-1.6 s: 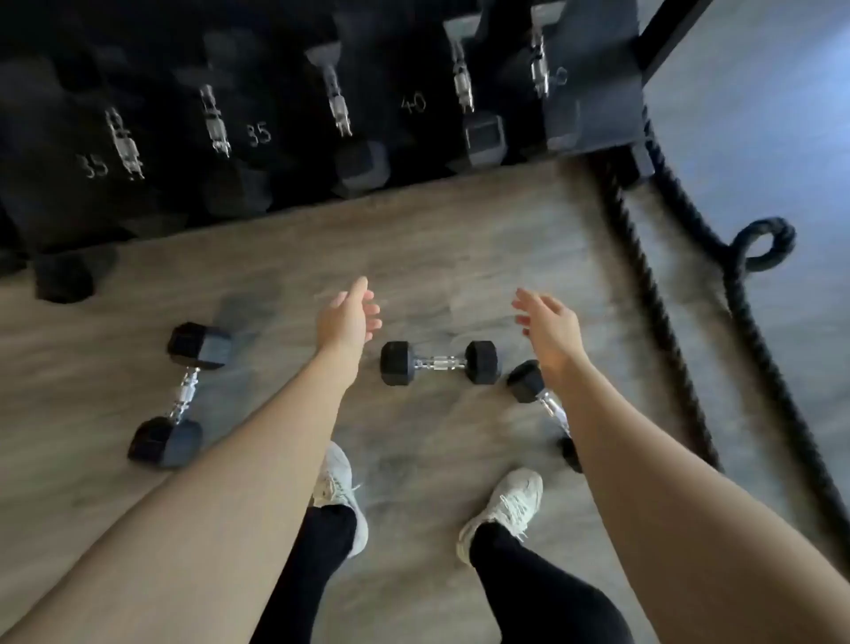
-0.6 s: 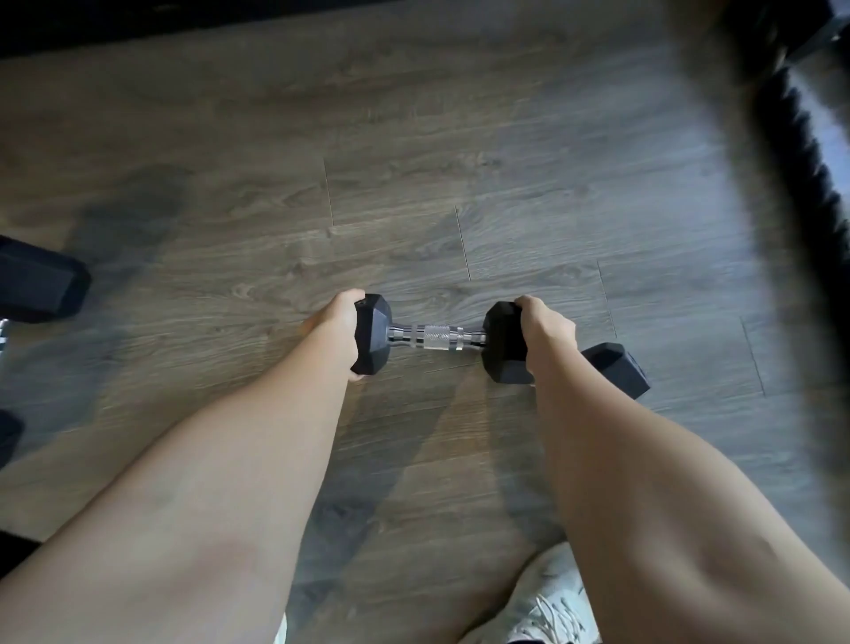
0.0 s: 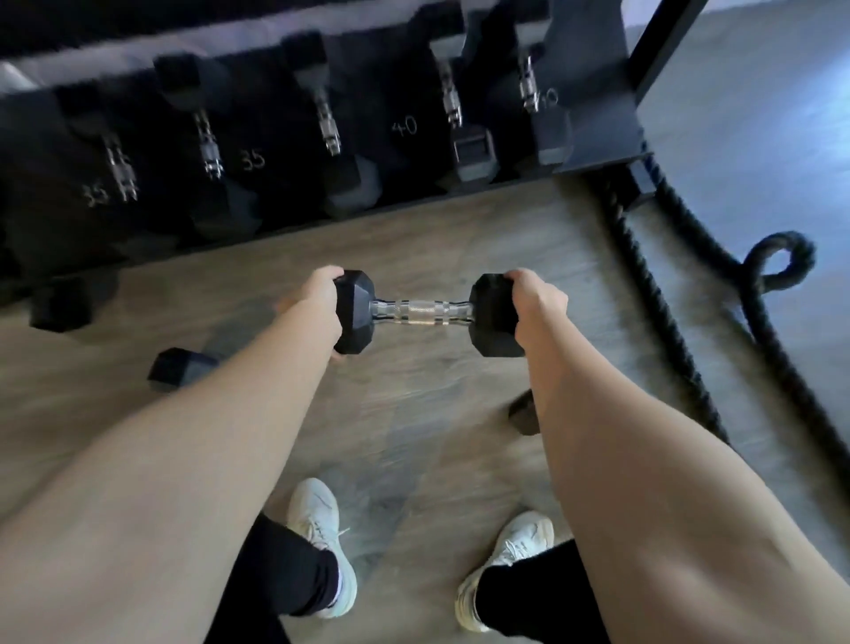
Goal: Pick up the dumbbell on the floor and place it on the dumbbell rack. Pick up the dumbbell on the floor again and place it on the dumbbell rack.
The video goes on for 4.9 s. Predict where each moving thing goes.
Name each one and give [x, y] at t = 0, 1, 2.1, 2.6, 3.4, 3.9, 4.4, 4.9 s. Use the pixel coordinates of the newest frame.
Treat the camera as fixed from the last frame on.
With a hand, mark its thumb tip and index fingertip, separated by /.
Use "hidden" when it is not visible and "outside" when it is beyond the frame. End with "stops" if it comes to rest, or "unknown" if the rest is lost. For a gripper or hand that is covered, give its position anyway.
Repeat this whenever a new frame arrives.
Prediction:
black hex dumbbell with chrome handle: [421, 312] hidden outside outside outside stops

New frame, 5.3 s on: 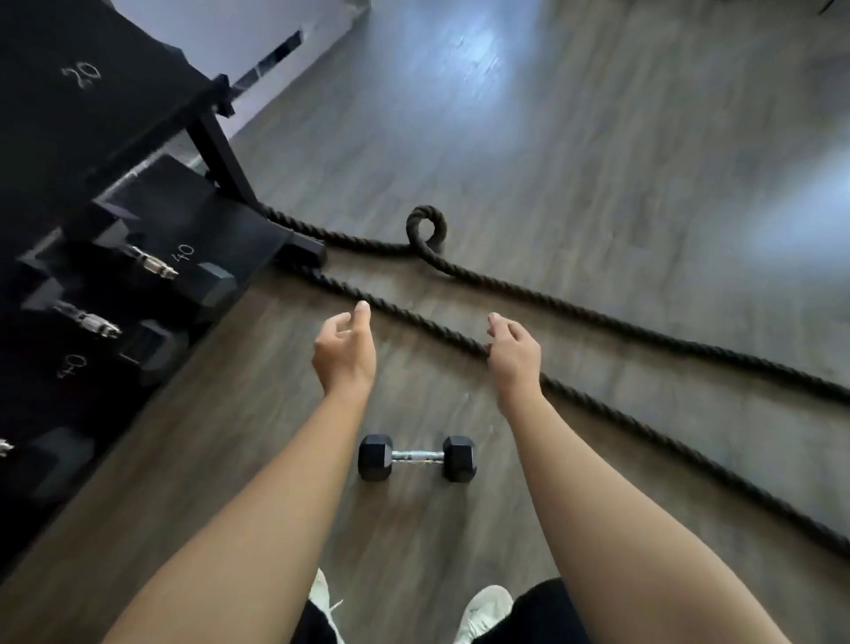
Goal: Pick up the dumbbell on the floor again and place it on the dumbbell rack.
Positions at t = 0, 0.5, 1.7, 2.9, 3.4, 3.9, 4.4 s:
black hex dumbbell with chrome handle: [417, 457] [415, 459] [237, 80] outside outside outside outside
left hand: [357, 305]/[355, 318] [379, 419]/[361, 438] outside outside outside outside outside
right hand: [492, 317]/[482, 324] [463, 432]/[462, 437] [450, 83]/[444, 166] outside outside outside outside

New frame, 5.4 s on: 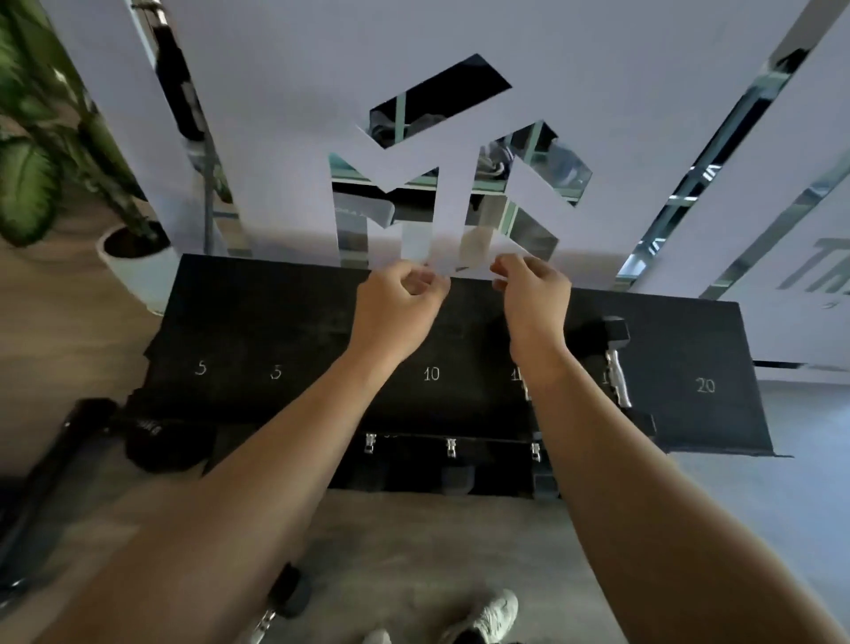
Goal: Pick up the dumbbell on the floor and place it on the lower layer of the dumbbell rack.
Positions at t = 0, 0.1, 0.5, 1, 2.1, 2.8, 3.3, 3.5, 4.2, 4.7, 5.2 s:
larger black hex dumbbell with chrome handle: [263, 624] [263, 624] [263, 624] [263, 624] [263, 624] [263, 624] [263, 624] [257, 639] [258, 640] [259, 640] [261, 591]
left hand: [446, 273]/[439, 279] [403, 298]/[400, 302] [65, 612]/[81, 543] outside outside outside [289, 622]/[293, 601] [296, 615]/[302, 580] [286, 611]/[275, 602] [289, 605]/[281, 599] [281, 552]/[269, 547]
right hand: [505, 261]/[491, 263] [475, 274]/[459, 278] [274, 474]/[266, 439] outside outside outside outside outside outside outside outside

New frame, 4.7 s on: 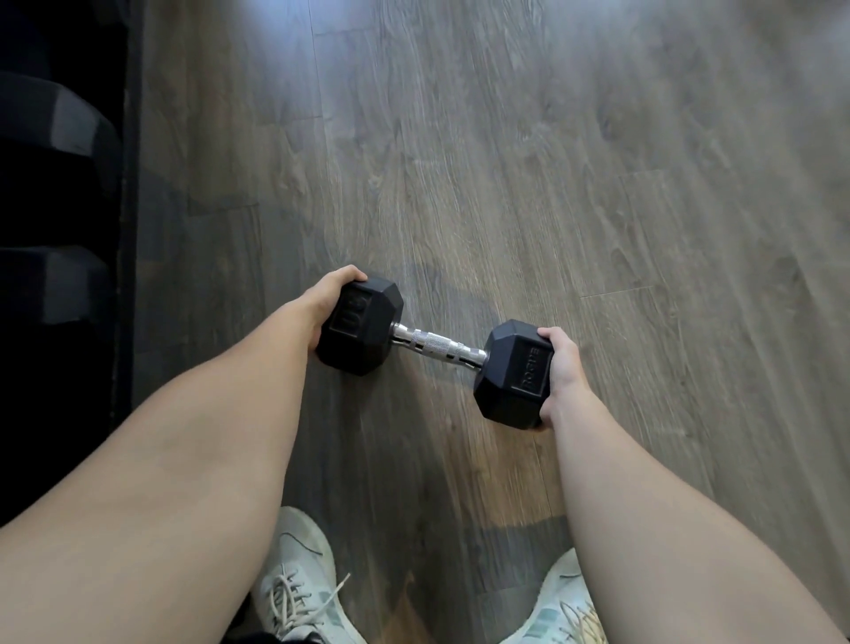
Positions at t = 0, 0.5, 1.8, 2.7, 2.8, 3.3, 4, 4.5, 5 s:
larger black hex dumbbell with chrome handle: [438, 347] [352, 351] outside outside outside outside outside outside outside
left hand: [373, 279]/[370, 307] [244, 272]/[239, 313] outside outside outside outside outside outside outside
right hand: [531, 330]/[516, 352] [472, 312]/[469, 336] [93, 367]/[120, 404] [80, 382]/[120, 402] [86, 387]/[122, 404] outside/[47, 389] outside outside outside

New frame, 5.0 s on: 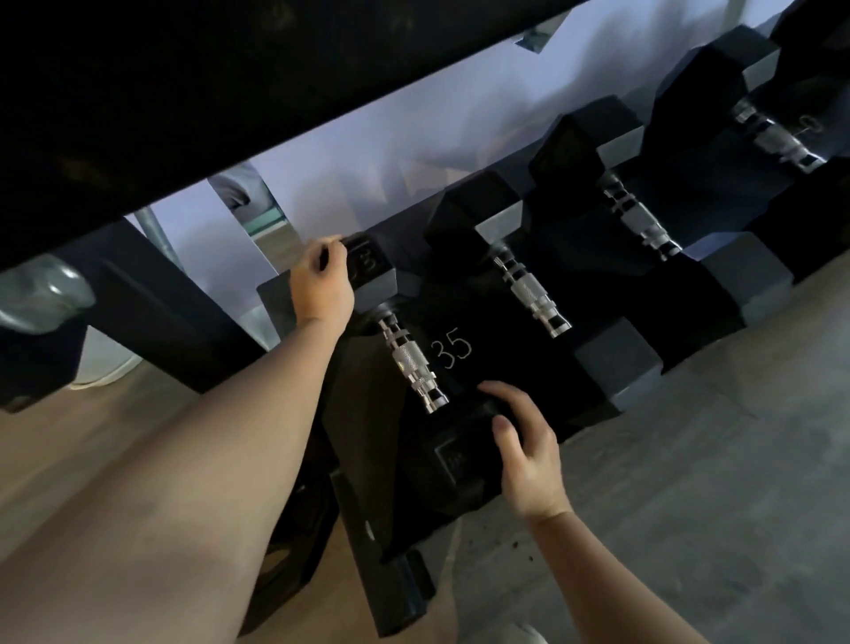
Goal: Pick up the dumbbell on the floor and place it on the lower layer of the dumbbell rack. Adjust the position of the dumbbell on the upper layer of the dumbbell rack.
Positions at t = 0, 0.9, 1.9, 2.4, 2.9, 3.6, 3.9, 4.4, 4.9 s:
larger black hex dumbbell with chrome handle: [412, 361] [420, 368] [415, 369] [489, 339] [489, 339] hidden hidden hidden hidden
left hand: [334, 245]/[347, 245] [334, 240]/[342, 251] [347, 229]/[339, 264] [389, 203]/[369, 218] outside unknown
right hand: [498, 413]/[478, 386] [489, 376]/[476, 383] [478, 385]/[476, 400] [566, 285]/[547, 298] outside unknown

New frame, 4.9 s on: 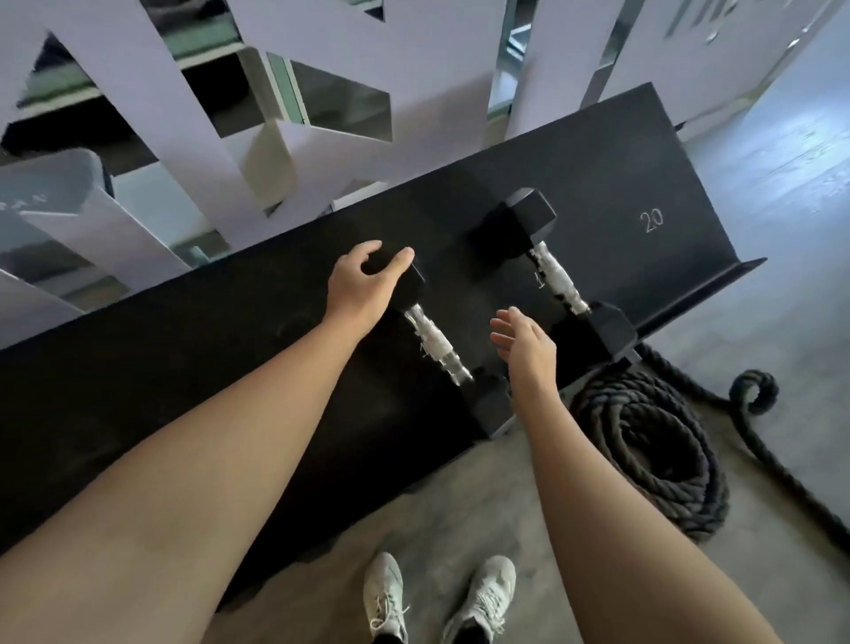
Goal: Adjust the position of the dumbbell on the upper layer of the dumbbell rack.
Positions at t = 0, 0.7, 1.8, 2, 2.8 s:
black hex dumbbell with chrome handle: [437, 344] [435, 347] [446, 364] stops
black hex dumbbell with chrome handle: [558, 277] [558, 277] [558, 277] [553, 280] [541, 287]
left hand: [408, 248]/[385, 241] [434, 252]/[413, 241] [508, 136]/[520, 155] [565, 168]/[544, 176] [558, 190]/[542, 194]
right hand: [513, 313]/[494, 318] [472, 368]/[469, 370] [658, 239]/[623, 244] [633, 271]/[610, 280] [603, 306]/[585, 308]

